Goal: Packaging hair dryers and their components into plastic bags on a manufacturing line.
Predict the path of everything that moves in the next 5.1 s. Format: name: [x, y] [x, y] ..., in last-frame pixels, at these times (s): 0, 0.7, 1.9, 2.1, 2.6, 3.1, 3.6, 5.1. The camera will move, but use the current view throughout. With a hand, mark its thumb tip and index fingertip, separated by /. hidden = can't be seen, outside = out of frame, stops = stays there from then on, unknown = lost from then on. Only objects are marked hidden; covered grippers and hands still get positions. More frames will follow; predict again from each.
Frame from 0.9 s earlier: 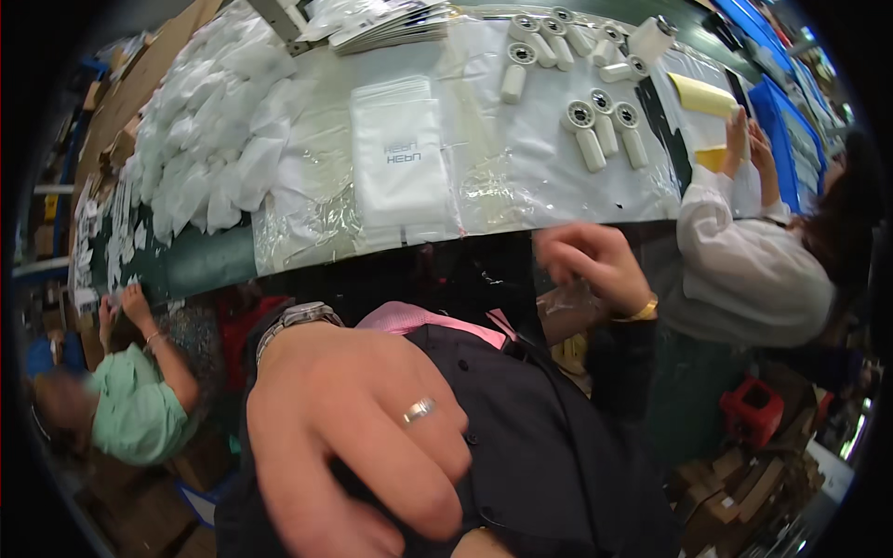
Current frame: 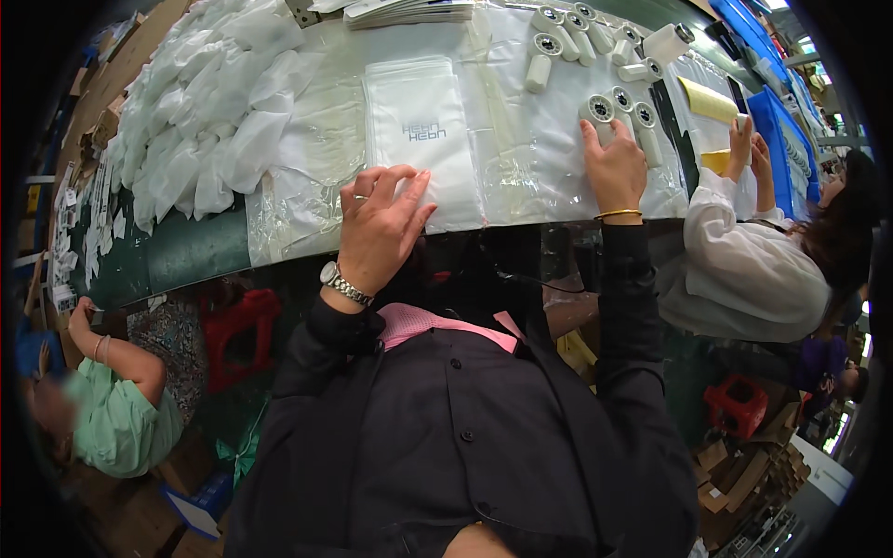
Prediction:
small white hair dryer: [603, 124] [571, 148] [456, 216] [458, 211] [459, 209] [469, 184] [445, 174] [435, 133]
frosted plastic bag with logo: [424, 153] [426, 151] [429, 148] [428, 145] [428, 144] [442, 137] [423, 134] [421, 147]
left hand: [425, 207]/[429, 174] [432, 213]/[428, 185] [421, 183]/[424, 173] [424, 185]/[428, 172] [421, 187]/[420, 173] [419, 196]/[411, 164] [401, 198]/[395, 157] [385, 187]/[369, 150]
right hand: [579, 123]/[613, 124] [539, 167]/[570, 142] [458, 254]/[481, 206] [451, 248]/[475, 199] [453, 241]/[476, 194] [444, 221]/[474, 174] [422, 212]/[445, 165] [447, 191]/[452, 171]

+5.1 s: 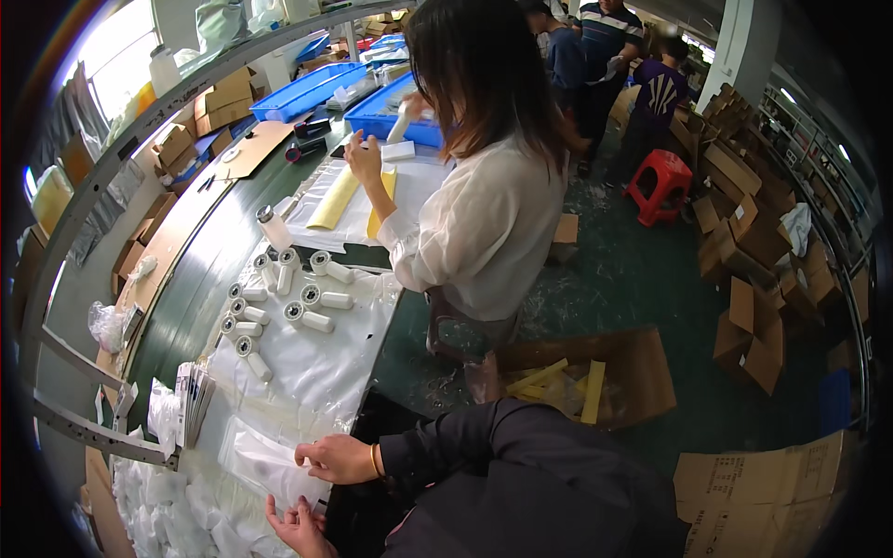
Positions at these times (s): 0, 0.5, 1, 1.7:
left hand: [297, 501]/[271, 493] [308, 507]/[288, 500] [308, 508]/[294, 502] [314, 516]/[305, 509]
right hand: [314, 470]/[302, 459] [318, 459]/[311, 455] [316, 458]/[311, 457] [330, 460]/[325, 459]

